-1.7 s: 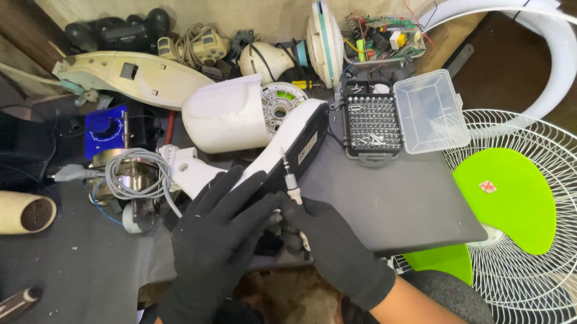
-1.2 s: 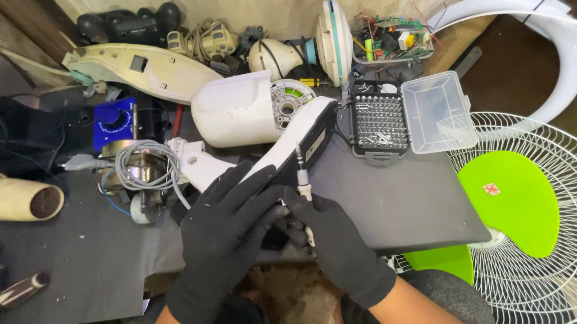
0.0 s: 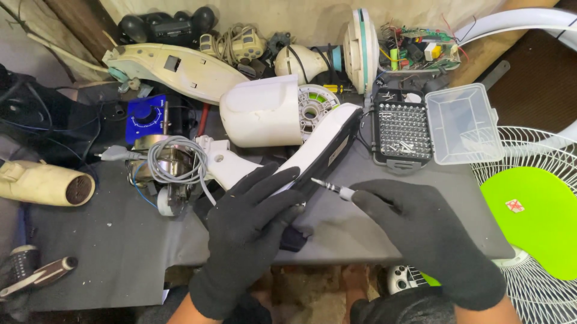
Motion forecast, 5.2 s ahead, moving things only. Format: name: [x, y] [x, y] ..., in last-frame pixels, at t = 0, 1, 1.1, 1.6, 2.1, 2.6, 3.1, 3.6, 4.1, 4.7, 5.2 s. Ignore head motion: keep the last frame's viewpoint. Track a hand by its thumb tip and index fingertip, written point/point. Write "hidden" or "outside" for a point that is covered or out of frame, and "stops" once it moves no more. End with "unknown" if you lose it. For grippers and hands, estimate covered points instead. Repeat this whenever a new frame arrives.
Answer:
white fan base with motor and cord: [296, 166] [296, 164] [295, 164] [297, 164] [295, 164] [296, 164] [301, 166] [306, 161] stops
precision screwdriver: [353, 196] [342, 208] [344, 207] [350, 208] [347, 208] [354, 201] [411, 166] [393, 163] [386, 181] [371, 184] [368, 182]
small silver screw: [303, 204] [299, 203] [299, 202] [300, 203] [301, 202] [303, 190] [371, 146] [353, 144] [348, 166] [334, 170] hidden
left hand: [295, 202]/[302, 198] [294, 202]/[301, 196] [295, 202]/[301, 195] [294, 202]/[301, 194] [289, 204]/[302, 191] [301, 204]/[297, 175] [297, 196]/[288, 165] [306, 186]/[294, 150] [303, 184]/[289, 148] [305, 185]/[292, 148] [306, 188]/[294, 150]
right hand: [357, 197]/[351, 198] [343, 215]/[343, 211] [346, 214]/[344, 208] [351, 220]/[350, 209] [343, 216]/[347, 206] [354, 208]/[354, 198] [412, 171]/[413, 166] [401, 169]/[396, 162] [393, 179]/[384, 187] [377, 183]/[372, 192] [376, 182]/[368, 189]

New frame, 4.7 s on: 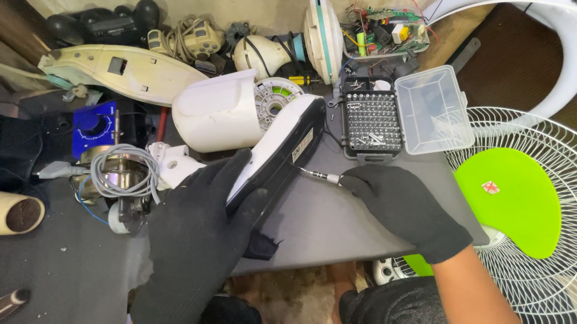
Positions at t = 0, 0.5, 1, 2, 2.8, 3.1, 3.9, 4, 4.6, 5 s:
right hand: [346, 180]/[343, 188] [345, 178]/[339, 185] [332, 183]/[332, 178] [334, 184]/[342, 188] [327, 197]/[338, 181] [330, 186]/[337, 187] [338, 182]/[340, 196] [336, 182]/[333, 189] [328, 195]/[338, 180] [330, 190]/[338, 180]

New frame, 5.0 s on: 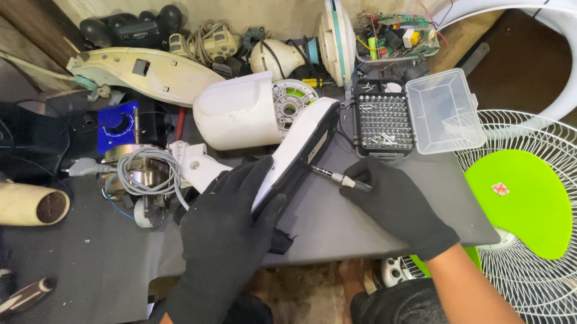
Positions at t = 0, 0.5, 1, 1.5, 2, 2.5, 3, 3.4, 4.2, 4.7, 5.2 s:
right hand: [344, 190]/[351, 180] [344, 187]/[353, 179] [350, 190]/[348, 178] [347, 183]/[351, 180] [347, 171]/[366, 205] [348, 167]/[365, 201] [333, 185]/[343, 165] [344, 170]/[346, 182] [338, 184]/[342, 174] [346, 174]/[344, 166] [339, 181]/[340, 167]

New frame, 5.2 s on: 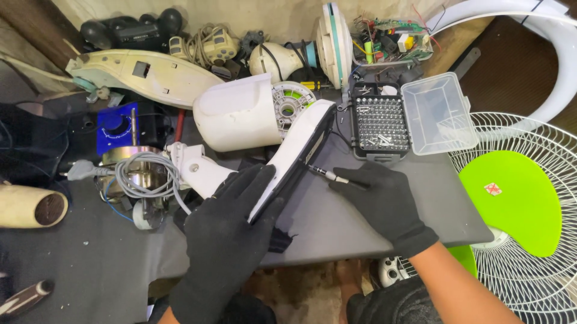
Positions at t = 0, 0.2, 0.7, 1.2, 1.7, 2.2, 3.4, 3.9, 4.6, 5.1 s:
precision screwdriver: [340, 179] [339, 178] [340, 181] [339, 179] [336, 187] [336, 184] [336, 182] [342, 183] [398, 149] [390, 148]
right hand: [335, 184]/[337, 170] [337, 182]/[337, 168] [331, 190]/[336, 159] [332, 183]/[336, 171] [325, 195]/[328, 176] [329, 186]/[328, 171] [324, 181]/[325, 169] [329, 177]/[333, 176] [372, 143]/[381, 142] [370, 142]/[375, 134]

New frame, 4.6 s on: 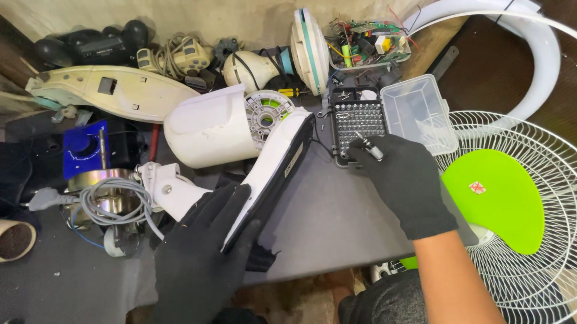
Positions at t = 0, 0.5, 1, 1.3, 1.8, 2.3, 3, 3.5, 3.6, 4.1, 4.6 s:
precision screwdriver: [379, 156] [370, 154] [374, 156] [380, 157] [383, 157] [379, 154] [412, 154] [394, 156] [393, 155] [389, 153] [360, 189]
left hand: [255, 218]/[246, 187] [252, 224]/[242, 190] [251, 223]/[242, 193] [252, 225]/[241, 193] [253, 225]/[241, 191] [252, 229]/[241, 192] [250, 231]/[240, 197] [250, 232]/[240, 197] [251, 232]/[241, 196] [251, 232]/[242, 197] [253, 224]/[248, 192]
right hand: [352, 151]/[362, 149] [350, 150]/[356, 140] [350, 150]/[363, 155] [355, 149]/[361, 148] [355, 149]/[360, 145] [354, 149]/[360, 142] [383, 146]/[383, 138] [366, 152]/[370, 147] [364, 151]/[371, 146] [364, 144]/[370, 136] [331, 170]/[320, 175]

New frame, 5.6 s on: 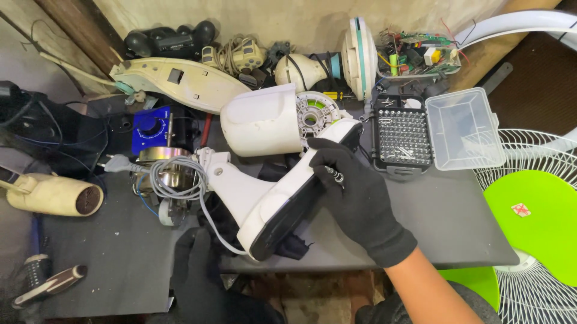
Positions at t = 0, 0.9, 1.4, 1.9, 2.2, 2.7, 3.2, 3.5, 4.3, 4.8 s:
white fan base with motor and cord: [281, 193] [280, 191] [272, 193] [246, 183] [241, 180] [238, 183] stops
precision screwdriver: [340, 179] [338, 178] [347, 192] [318, 199] [306, 201] [295, 209] [355, 189] [373, 200] [339, 234] [345, 229]
small silver screw: hidden hidden hidden hidden hidden hidden hidden [347, 172] [314, 210] [304, 204]
left hand: [221, 237]/[211, 215] [239, 180]/[252, 169] [236, 194]/[241, 180] [220, 157]/[226, 154] [213, 154]/[220, 141] [201, 144]/[212, 136] [173, 158]/[165, 155] [199, 171]/[193, 161] [295, 231]/[311, 198] [293, 211]/[301, 198]
right hand: [312, 162]/[309, 158] [318, 166]/[313, 163] [328, 177]/[324, 174] [302, 183]/[296, 178] [293, 186]/[285, 178] [282, 197]/[274, 192] [335, 170]/[333, 168] [358, 174]/[351, 170] [318, 207]/[322, 230] [343, 206]/[337, 220]

